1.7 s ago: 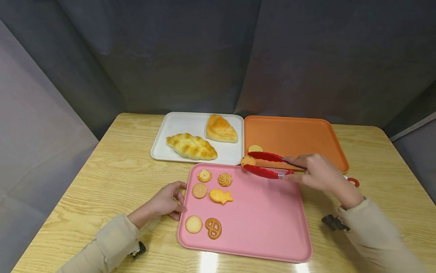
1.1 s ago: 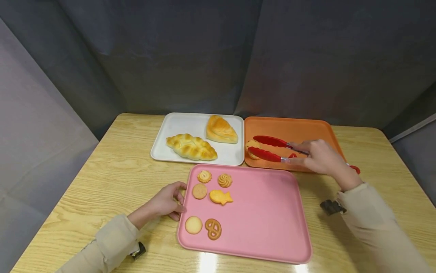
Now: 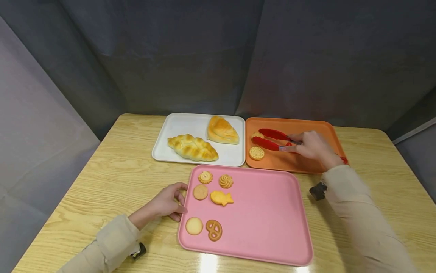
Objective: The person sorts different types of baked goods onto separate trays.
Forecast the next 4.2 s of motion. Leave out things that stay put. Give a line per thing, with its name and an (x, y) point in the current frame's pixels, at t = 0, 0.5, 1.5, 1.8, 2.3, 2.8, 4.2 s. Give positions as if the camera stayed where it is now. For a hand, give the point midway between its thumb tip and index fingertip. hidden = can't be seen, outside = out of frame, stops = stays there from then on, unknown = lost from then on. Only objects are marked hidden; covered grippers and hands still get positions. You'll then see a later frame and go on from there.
red kitchen tongs: (285, 144) (287, 147) (285, 175) (281, 182) (276, 193) (271, 201) (252, 204)
right hand: (289, 142) (291, 145) (290, 174) (286, 181) (280, 193) (274, 200) (256, 204)

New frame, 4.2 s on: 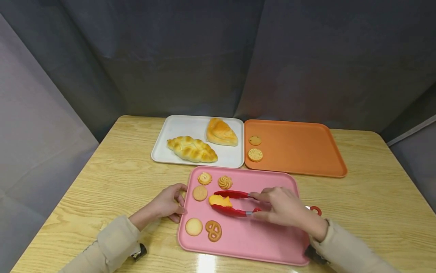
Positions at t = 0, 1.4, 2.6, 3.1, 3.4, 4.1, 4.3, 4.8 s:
red kitchen tongs: (251, 205) (269, 181) (281, 147) (282, 138) (284, 134) (278, 133) stops
fish-shaped cookie: (220, 200) (237, 173) (252, 135) (257, 126) (258, 122) (258, 124) stops
right hand: (255, 204) (274, 181) (284, 145) (286, 136) (286, 133) stops

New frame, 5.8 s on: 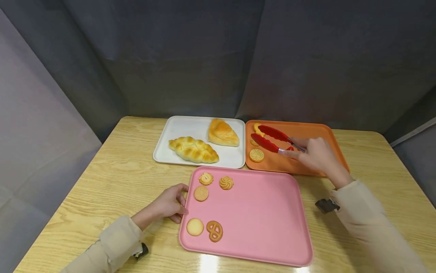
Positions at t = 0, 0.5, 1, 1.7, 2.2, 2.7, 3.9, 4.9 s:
red kitchen tongs: (286, 146) (281, 164) (272, 180) (264, 188) (259, 187) (258, 188) (272, 177) (291, 156)
swirl butter cookie: (226, 183) (226, 183) (226, 183) (226, 183) (226, 183) (224, 182) (236, 167) (260, 143)
right hand: (290, 145) (285, 163) (276, 179) (268, 188) (263, 187) (262, 188) (276, 177) (296, 155)

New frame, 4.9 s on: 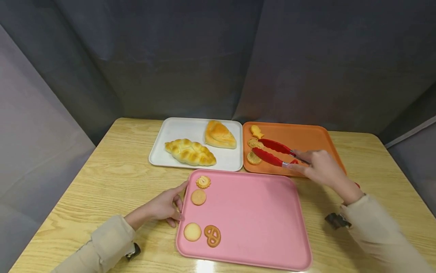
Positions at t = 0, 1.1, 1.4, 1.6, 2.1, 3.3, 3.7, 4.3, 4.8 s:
red kitchen tongs: (289, 159) (296, 141) (296, 141) (295, 141) (297, 143) (298, 161) (298, 170) (293, 187) (289, 202)
swirl butter cookie: (258, 146) (272, 131) (274, 130) (274, 130) hidden (271, 134) stops
right hand: (294, 158) (298, 140) (297, 141) (297, 141) (299, 143) (304, 160) (303, 169) (298, 187) (292, 201)

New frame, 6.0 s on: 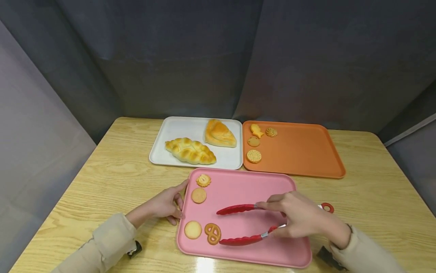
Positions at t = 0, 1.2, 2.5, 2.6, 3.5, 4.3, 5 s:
red kitchen tongs: (263, 221) (254, 224) (280, 198) (283, 195) (301, 173) (302, 158) (300, 156)
pretzel-shaped cookie: (213, 234) (214, 230) (239, 197) (242, 192) (264, 163) (271, 146) (271, 144)
right hand: (267, 218) (256, 221) (284, 198) (287, 195) (305, 173) (306, 157) (302, 154)

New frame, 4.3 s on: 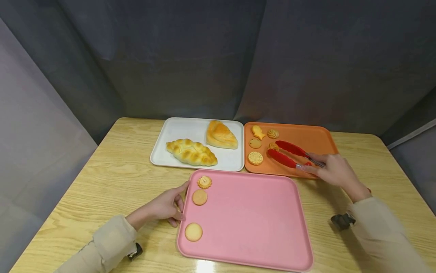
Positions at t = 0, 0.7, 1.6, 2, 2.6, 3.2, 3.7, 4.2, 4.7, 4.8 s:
red kitchen tongs: (304, 161) (302, 159) (284, 171) (270, 177) (248, 181) (237, 181) (234, 181) (236, 180) (241, 178) (242, 179)
right hand: (308, 159) (304, 156) (290, 170) (275, 178) (251, 182) (241, 181) (238, 181) (239, 180) (244, 179) (246, 179)

